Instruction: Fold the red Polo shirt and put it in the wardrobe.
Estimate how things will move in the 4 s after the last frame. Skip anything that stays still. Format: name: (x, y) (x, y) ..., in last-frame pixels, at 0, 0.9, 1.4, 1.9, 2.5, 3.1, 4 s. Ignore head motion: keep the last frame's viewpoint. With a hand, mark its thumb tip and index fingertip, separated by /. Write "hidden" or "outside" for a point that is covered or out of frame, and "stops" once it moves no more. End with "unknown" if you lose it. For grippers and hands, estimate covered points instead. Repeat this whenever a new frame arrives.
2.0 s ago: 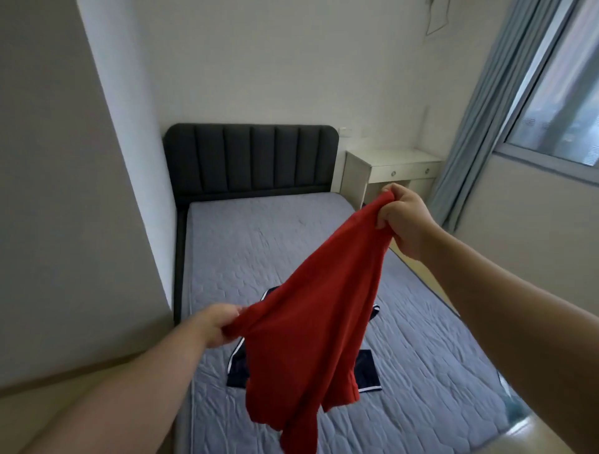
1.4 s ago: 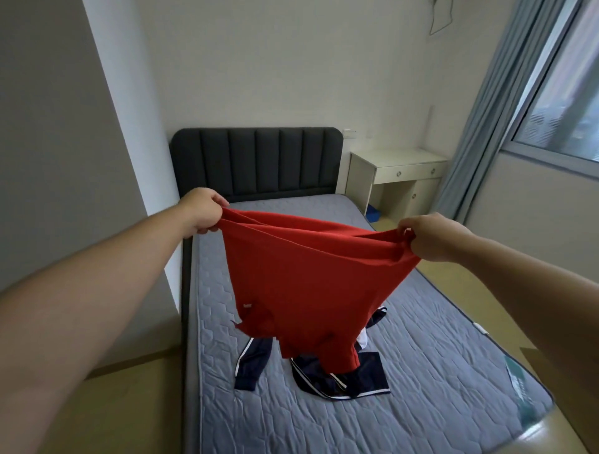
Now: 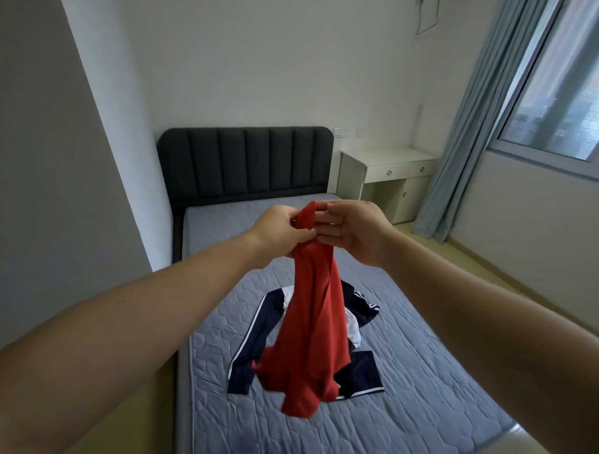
red polo shirt: (311, 318) (316, 310) (411, 279) (489, 263) (513, 284) (513, 259) (511, 273)
left hand: (313, 232)/(314, 224) (304, 205)/(307, 201) (360, 195)/(359, 194) (407, 211)/(404, 212) (430, 238)/(437, 245) (433, 254)/(444, 253) (437, 265)/(435, 262)
right hand: (326, 213)/(311, 210) (389, 310)/(384, 311) (526, 298)/(523, 304) (581, 223)/(565, 231) (585, 251)/(583, 253) (549, 222)/(542, 230) (532, 237)/(530, 233)

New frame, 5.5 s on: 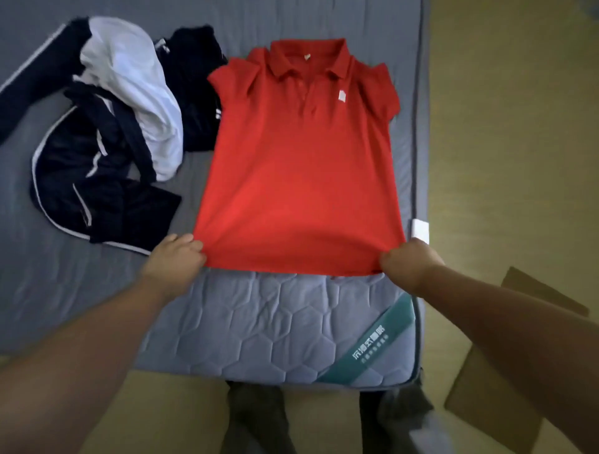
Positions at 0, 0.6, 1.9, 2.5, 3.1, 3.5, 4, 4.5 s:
red polo shirt: (302, 164) (304, 239) (310, 262) (319, 257) (302, 255) (304, 261) (299, 257) (307, 252)
left hand: (180, 272)/(188, 272) (203, 351)/(213, 346) (322, 234)/(327, 229) (347, 205)/(338, 207) (231, 198)/(218, 199) (219, 191)/(215, 195) (204, 208)/(203, 204) (269, 240)/(267, 216)
right hand: (399, 262)/(392, 265) (389, 355)/(386, 357) (384, 195)/(408, 184) (359, 226)/(359, 212) (328, 239)/(329, 230) (252, 212)/(251, 197) (235, 202)/(234, 180) (265, 158)/(268, 183)

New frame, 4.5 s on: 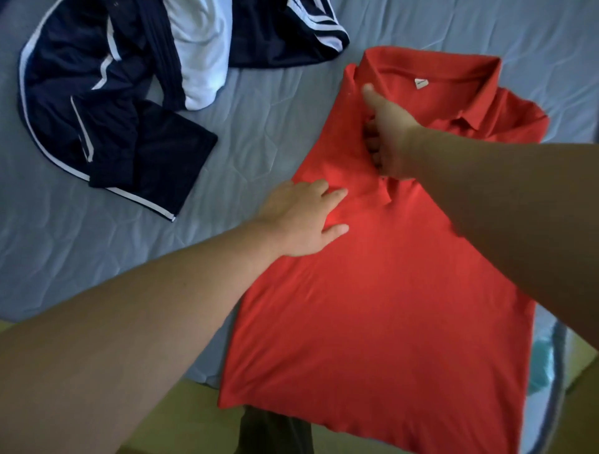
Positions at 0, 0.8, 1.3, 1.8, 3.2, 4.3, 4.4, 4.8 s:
red polo shirt: (398, 248) (389, 250) (390, 240) (410, 212) (385, 297) (382, 300) (378, 296) (374, 288)
left hand: (343, 221)/(343, 183) (309, 96)/(311, 111) unknown
right hand: (358, 86)/(347, 132) (520, 107)/(531, 122) (540, 98)/(545, 96) outside (439, 387)/(427, 361) (519, 315)/(530, 307) (525, 263)/(529, 263) (515, 221)/(516, 221)

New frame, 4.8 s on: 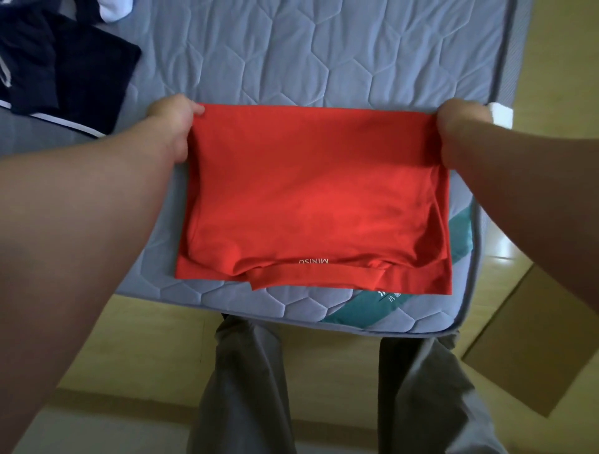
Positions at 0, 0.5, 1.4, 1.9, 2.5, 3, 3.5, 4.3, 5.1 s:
red polo shirt: (315, 195) (316, 182) (313, 254) (314, 248) (309, 161) (305, 213) (309, 212) (299, 206) (273, 213)
left hand: (208, 114)/(210, 115) (201, 106)/(196, 101) (155, 288)/(168, 285) (216, 229)/(227, 201) (165, 184)/(172, 160) (212, 268)/(218, 238) (311, 233)/(319, 209) (232, 200)/(238, 202) (250, 207)/(240, 213)
right hand: (437, 111)/(442, 117) (441, 103)/(445, 97) (460, 286)/(445, 280) (404, 234)/(397, 205) (447, 161)/(439, 147) (403, 245)/(401, 221) (409, 184)/(417, 196) (236, 203)/(255, 189) (288, 226)/(314, 200)

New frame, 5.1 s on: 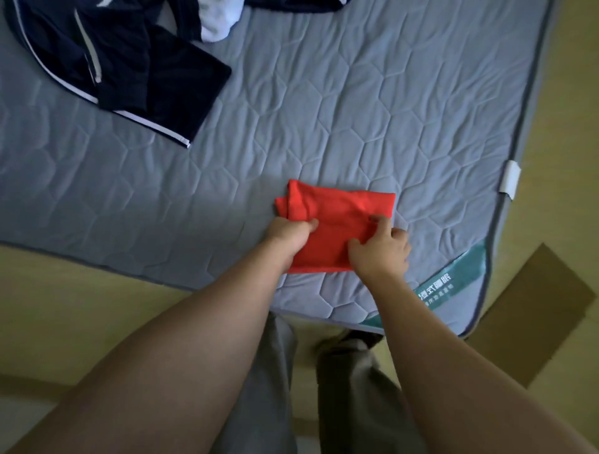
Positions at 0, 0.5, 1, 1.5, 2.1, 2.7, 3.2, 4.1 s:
right hand: (355, 241)/(373, 221) (96, 446)/(199, 278) unknown

